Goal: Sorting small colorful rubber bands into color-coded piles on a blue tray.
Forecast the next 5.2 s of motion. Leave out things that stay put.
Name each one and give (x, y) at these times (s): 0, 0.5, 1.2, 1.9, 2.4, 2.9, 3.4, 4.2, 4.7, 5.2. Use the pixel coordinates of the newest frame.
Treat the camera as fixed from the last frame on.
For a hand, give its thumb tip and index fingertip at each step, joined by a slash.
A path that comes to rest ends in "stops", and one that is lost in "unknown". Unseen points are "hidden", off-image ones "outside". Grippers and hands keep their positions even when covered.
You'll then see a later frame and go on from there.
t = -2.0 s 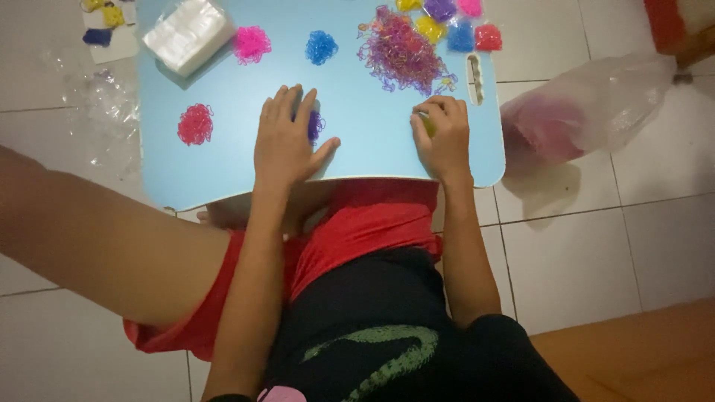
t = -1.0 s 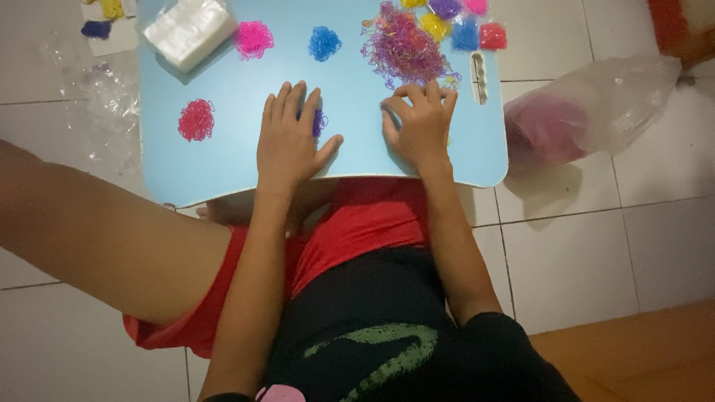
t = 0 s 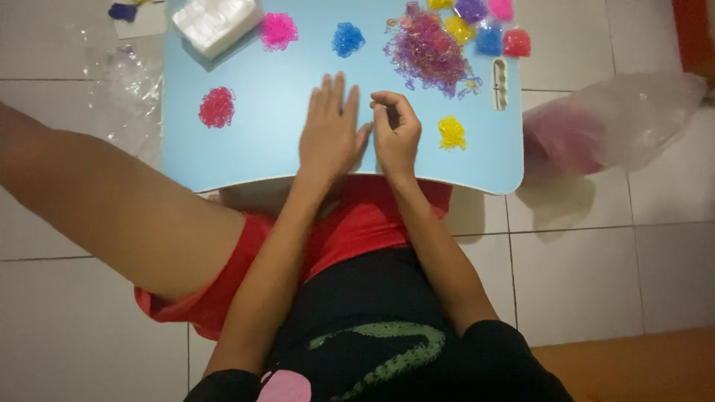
small purple rubber band: hidden hidden hidden hidden hidden hidden (454, 32) (362, 104) hidden hidden
left hand: (368, 125)/(353, 86) (377, 130)/(363, 90) (375, 128)/(358, 82) (380, 131)/(352, 79) (380, 128)/(352, 79) (377, 127)/(349, 80) (378, 128)/(350, 81) (363, 108)/(361, 104) (358, 112)/(338, 81) (361, 116)/(339, 84)
right hand: (376, 110)/(373, 97) (381, 110)/(375, 100) (380, 109)/(374, 101) (446, 45)/(446, 36) (445, 44)/(447, 38) (457, 40)/(452, 32) (457, 34)/(454, 27) (368, 101)/(362, 100) (455, 32)/(453, 24) (437, 49)/(442, 45)

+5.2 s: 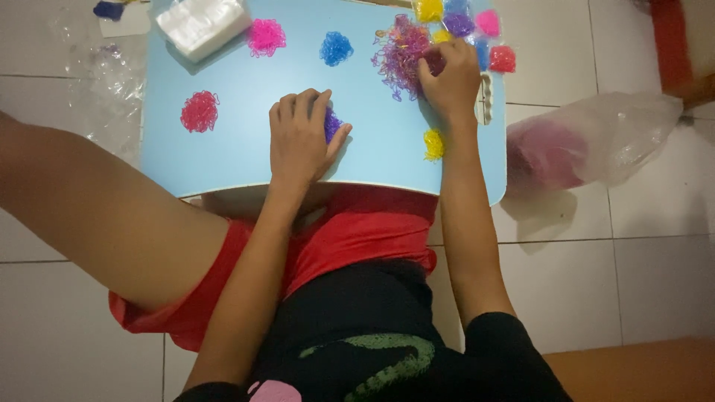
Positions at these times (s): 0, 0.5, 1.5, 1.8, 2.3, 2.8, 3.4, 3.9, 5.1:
right hand: (423, 61)/(428, 58) (431, 57)/(432, 55) (420, 65)/(422, 58) (422, 65)/(424, 59) (429, 60)/(431, 51) (427, 62)/(430, 49) (456, 73)/(454, 61) (447, 64)/(448, 57) (443, 64)/(443, 61)

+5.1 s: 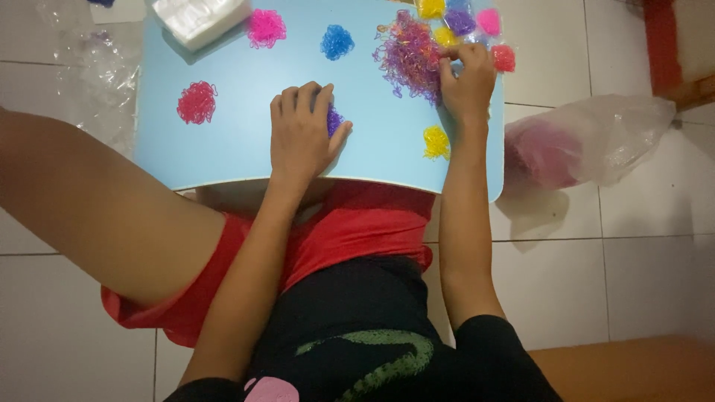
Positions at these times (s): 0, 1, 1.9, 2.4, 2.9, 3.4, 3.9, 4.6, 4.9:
small red rubber band: hidden (428, 49) (346, 106) (190, 85) hidden hidden hidden hidden hidden
left hand: (347, 122)/(328, 87) (347, 123)/(328, 87) (346, 107)/(343, 108) (185, 93)/(177, 89) (231, 81)/(221, 59) (348, 118)/(339, 86) (353, 120)/(342, 89) (359, 133)/(341, 89) (358, 133)/(340, 90)
right hand: (444, 59)/(445, 56) (429, 53)/(428, 45) (349, 110)/(347, 102) (342, 115)/(341, 105) (336, 119)/(335, 116) (365, 114)/(363, 107) (432, 55)/(433, 47) (435, 60)/(439, 58) (442, 55)/(442, 53)

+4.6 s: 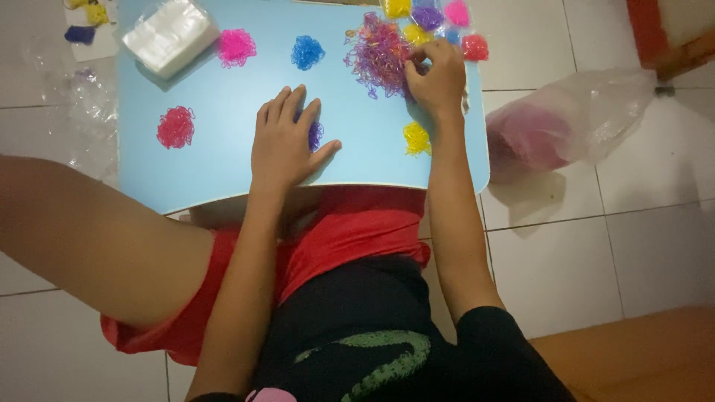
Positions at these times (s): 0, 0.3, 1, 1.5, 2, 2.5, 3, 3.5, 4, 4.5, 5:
small pink rubber band: hidden hidden hidden (414, 46) (365, 75) (286, 97) hidden hidden hidden hidden hidden
left hand: (339, 142)/(316, 101) (338, 142)/(316, 102) (338, 143)/(315, 103) (336, 144)/(315, 103) (332, 129)/(315, 98) (284, 92)/(279, 97) (253, 88)/(256, 84) (315, 114)/(311, 98) (343, 142)/(330, 112) stops
right hand: (408, 62)/(412, 59) (413, 57)/(413, 54) (414, 56)/(411, 51) (413, 52)/(411, 43) (365, 75)/(365, 73) (327, 102)/(328, 98) (335, 103)/(332, 101) (403, 79)/(400, 73) (440, 103)/(433, 94) (438, 104)/(432, 92) (409, 87)/(426, 66)

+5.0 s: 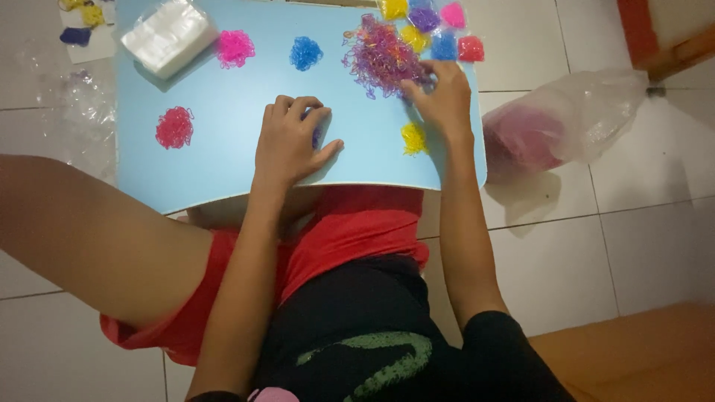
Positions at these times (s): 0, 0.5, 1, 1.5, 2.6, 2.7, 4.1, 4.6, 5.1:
left hand: (338, 142)/(326, 113) (339, 139)/(326, 112) (338, 139)/(327, 113) (338, 140)/(325, 113) (337, 119)/(330, 94) (345, 98)/(342, 75) (326, 96)/(324, 70) (337, 147)/(332, 108) (338, 147)/(332, 108)
right hand: (406, 86)/(423, 64) (410, 67)/(411, 50) (422, 49)/(417, 32) (379, 76)/(387, 64) (372, 79)/(376, 76) (368, 77)/(371, 77) (397, 64)/(396, 61) (402, 84)/(389, 81) (376, 89)/(376, 81)

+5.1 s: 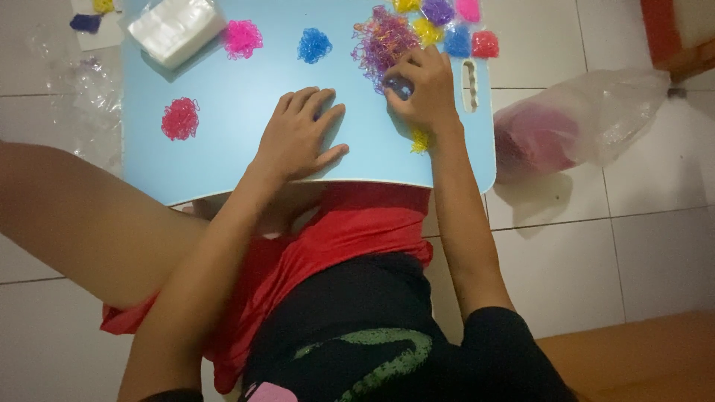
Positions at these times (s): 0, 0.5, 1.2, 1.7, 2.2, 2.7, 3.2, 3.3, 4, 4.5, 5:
left hand: (346, 145)/(341, 105) (344, 144)/(341, 106) (346, 145)/(341, 106) (347, 146)/(345, 110) (348, 146)/(346, 109) (347, 146)/(345, 111) (347, 146)/(343, 109) (345, 147)/(343, 112) (322, 104)/(327, 83) (331, 112)/(333, 95) (320, 103)/(327, 88)
right hand: (385, 87)/(386, 78) (386, 80)/(389, 78) (397, 79)/(399, 80) (427, 121)/(423, 118) (407, 122)/(390, 117) (443, 129)/(438, 106) (401, 131)/(413, 112) (396, 132)/(408, 114) (426, 132)/(427, 112) (420, 111)/(417, 103) (358, 118)/(357, 109)

